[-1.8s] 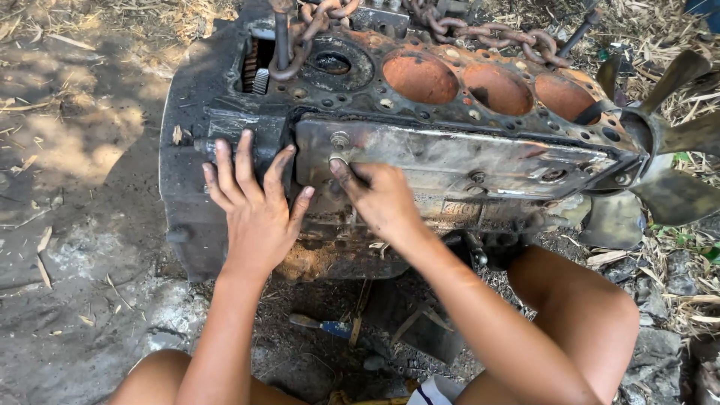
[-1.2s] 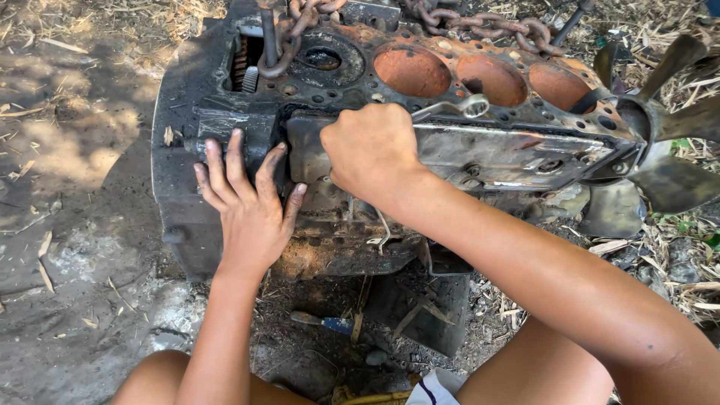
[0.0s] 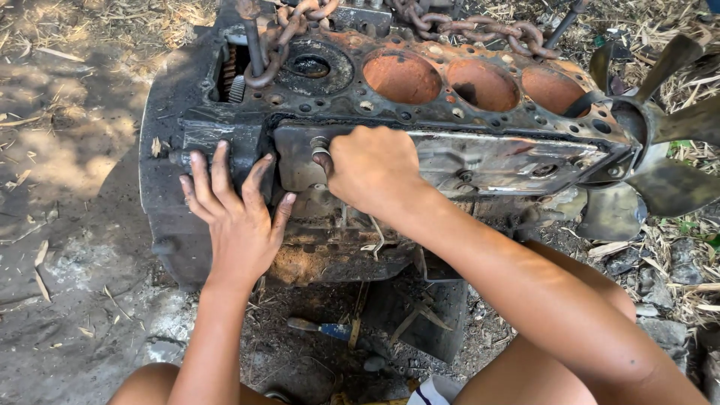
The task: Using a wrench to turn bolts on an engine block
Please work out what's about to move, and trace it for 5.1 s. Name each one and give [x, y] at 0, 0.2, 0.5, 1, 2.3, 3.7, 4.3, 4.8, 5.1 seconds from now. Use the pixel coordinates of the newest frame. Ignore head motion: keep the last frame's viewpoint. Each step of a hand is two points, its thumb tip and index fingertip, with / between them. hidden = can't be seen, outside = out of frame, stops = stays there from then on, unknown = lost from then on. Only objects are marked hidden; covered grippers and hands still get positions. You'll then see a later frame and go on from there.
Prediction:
silver offset ring wrench: [389, 161] [399, 136] [354, 183] [343, 210] [301, 201] [311, 214] [398, 153] [294, 184] [320, 213]
right hand: [326, 162]/[352, 171] [325, 156]/[341, 167] [313, 171]/[317, 178] [318, 188]/[319, 211] [308, 173]/[296, 193] [307, 191]/[298, 212] [342, 169]/[361, 174] [311, 158]/[291, 187] [300, 186]/[295, 214]

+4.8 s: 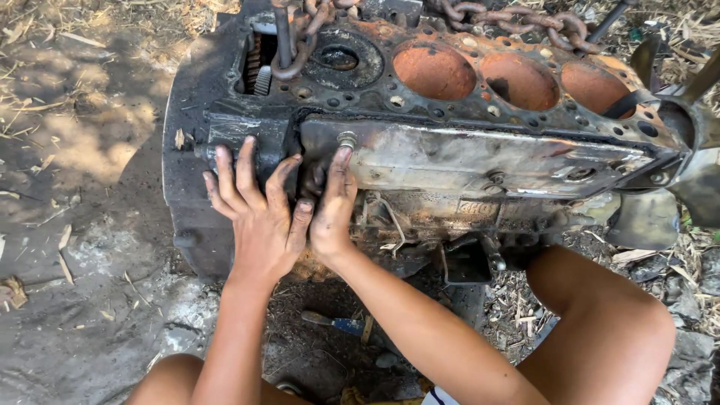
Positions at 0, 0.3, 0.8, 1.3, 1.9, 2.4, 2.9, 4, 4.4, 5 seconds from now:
silver offset ring wrench: [324, 182] [346, 213] [423, 168] [325, 186] [421, 183] [431, 167] [331, 182] [436, 168] [351, 189] [387, 181]
right hand: [344, 156]/[320, 184] [329, 184]/[321, 212] [357, 168]/[384, 173] [347, 157]/[324, 188] [355, 164]/[383, 188] [365, 166]/[392, 171] [349, 154]/[327, 185] [371, 170]/[395, 180] [346, 157]/[338, 184] [339, 150]/[369, 192]

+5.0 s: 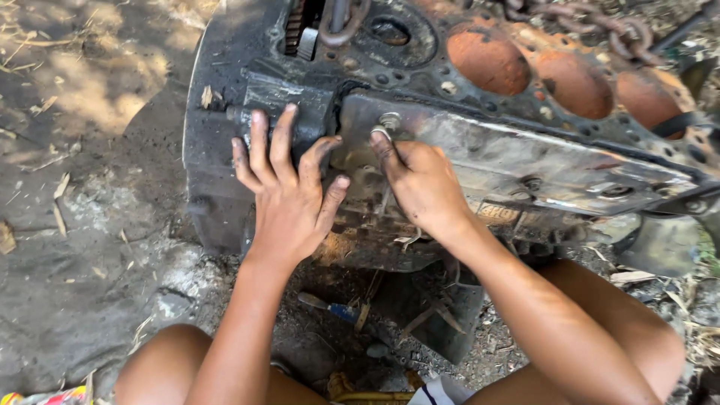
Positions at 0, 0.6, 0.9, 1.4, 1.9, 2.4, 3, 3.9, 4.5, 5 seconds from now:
silver offset ring wrench: [423, 178] [452, 172] [429, 178] [350, 186] [439, 186] [458, 163] [385, 188] [451, 182] [462, 164] [439, 186]
steel hex bolt: [389, 120] [388, 134] [388, 132] [392, 131] [395, 135] [395, 134] [382, 136] [397, 140] [396, 136] [385, 145]
left hand: [348, 177]/[328, 137] [374, 145]/[342, 111] [395, 141]/[351, 103] [388, 133]/[356, 105] [394, 145]/[362, 118] [393, 138]/[360, 122] [394, 131]/[357, 122] [396, 146]/[365, 134] [397, 138]/[362, 136] [392, 137]/[359, 146]
right hand: [377, 140]/[401, 187] [391, 149]/[412, 173] [433, 193]/[441, 188] [334, 201]/[328, 190] [425, 179]/[441, 213] [426, 159]/[482, 177] [390, 187]/[377, 213] [423, 179]/[470, 202] [431, 162]/[494, 180] [425, 181]/[457, 209]

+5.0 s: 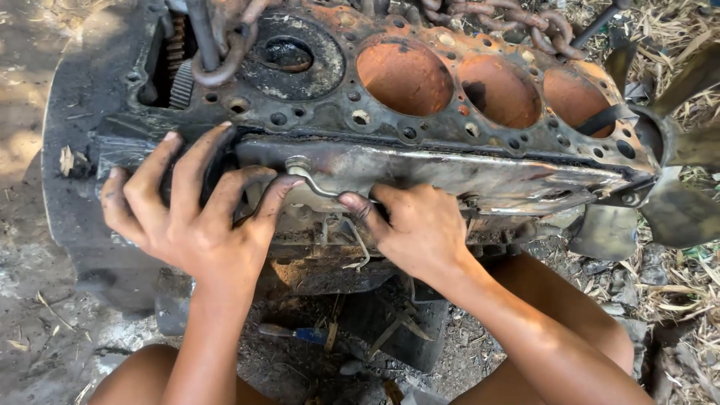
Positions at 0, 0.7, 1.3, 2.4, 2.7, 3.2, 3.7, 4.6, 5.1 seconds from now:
silver offset ring wrench: [367, 201] [353, 209] [323, 218] [388, 187] [395, 188] [399, 200] [398, 222] [433, 263] [603, 227]
steel hex bolt: [297, 165] [301, 166] [288, 170] [301, 159] [301, 161] [311, 165] [322, 180] [310, 147] [310, 147]
left hand: [292, 165]/[258, 178] [293, 166]/[270, 170] [298, 158]/[276, 164] [294, 166]/[267, 166] [294, 168]/[261, 173] [297, 164]/[273, 174] [308, 169]/[287, 172] [346, 223]/[294, 194] [578, 229]/[591, 132]
right hand: [349, 200]/[390, 222] [346, 226]/[363, 231] [321, 234]/[325, 238] [383, 200]/[421, 190] [416, 196]/[443, 177] [419, 215]/[440, 238] [416, 231]/[426, 245] [442, 281]/[441, 252] [620, 245]/[631, 231]

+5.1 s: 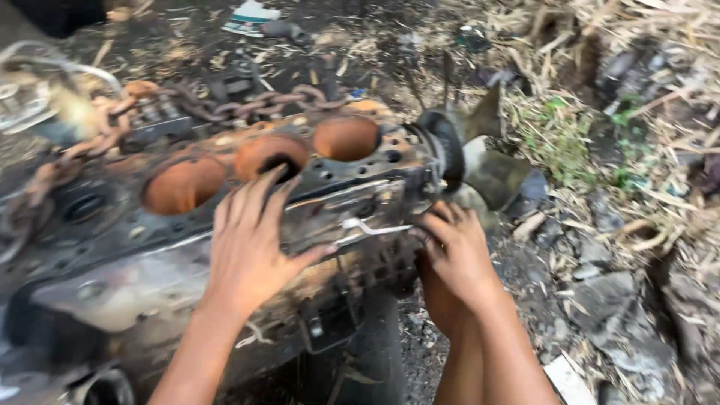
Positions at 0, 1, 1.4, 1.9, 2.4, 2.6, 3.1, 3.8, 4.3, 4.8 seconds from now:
silver offset ring wrench: [394, 230] [394, 223] [365, 238] [413, 227] [436, 199] [444, 195] [381, 236] [355, 239] [363, 228] [407, 225]
steel hex bolt: [380, 199] [386, 191] [388, 191] [391, 207] [392, 194] [394, 194] [392, 193] [389, 189] [390, 194] [398, 200]
left hand: [333, 251]/[289, 179] [391, 198]/[371, 152] [390, 200]/[373, 152] [393, 200]/[374, 156] [395, 203]/[376, 154] [394, 201]/[378, 154] [392, 199]/[379, 154] [392, 198]/[379, 152] [393, 200]/[382, 154] [395, 210]/[380, 156]
right hand: [418, 238]/[418, 223] [392, 252]/[392, 227] [354, 237]/[355, 242] [401, 221]/[411, 236] [424, 199]/[446, 198] [422, 197]/[444, 193] [393, 215]/[383, 212] [395, 211]/[366, 243] [355, 212]/[355, 212] [396, 211]/[385, 204]

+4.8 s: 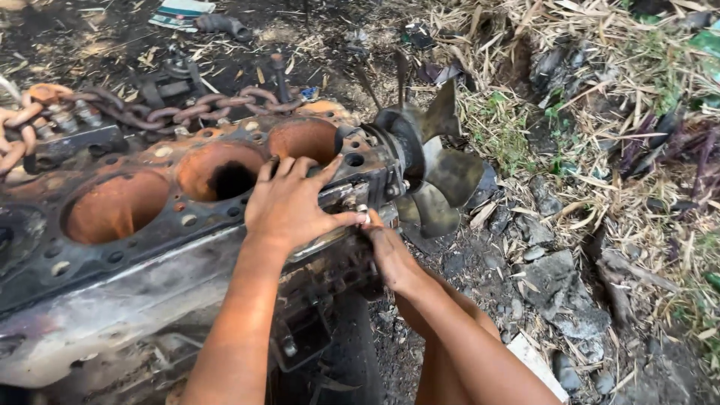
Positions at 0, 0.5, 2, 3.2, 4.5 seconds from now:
silver offset ring wrench: [372, 234] [412, 191] [404, 205] [374, 236] [360, 247]
right hand: [359, 221]/[347, 212] [365, 207]/[377, 210] [363, 213]/[371, 216] [358, 217]/[355, 233] [352, 222]/[345, 239]

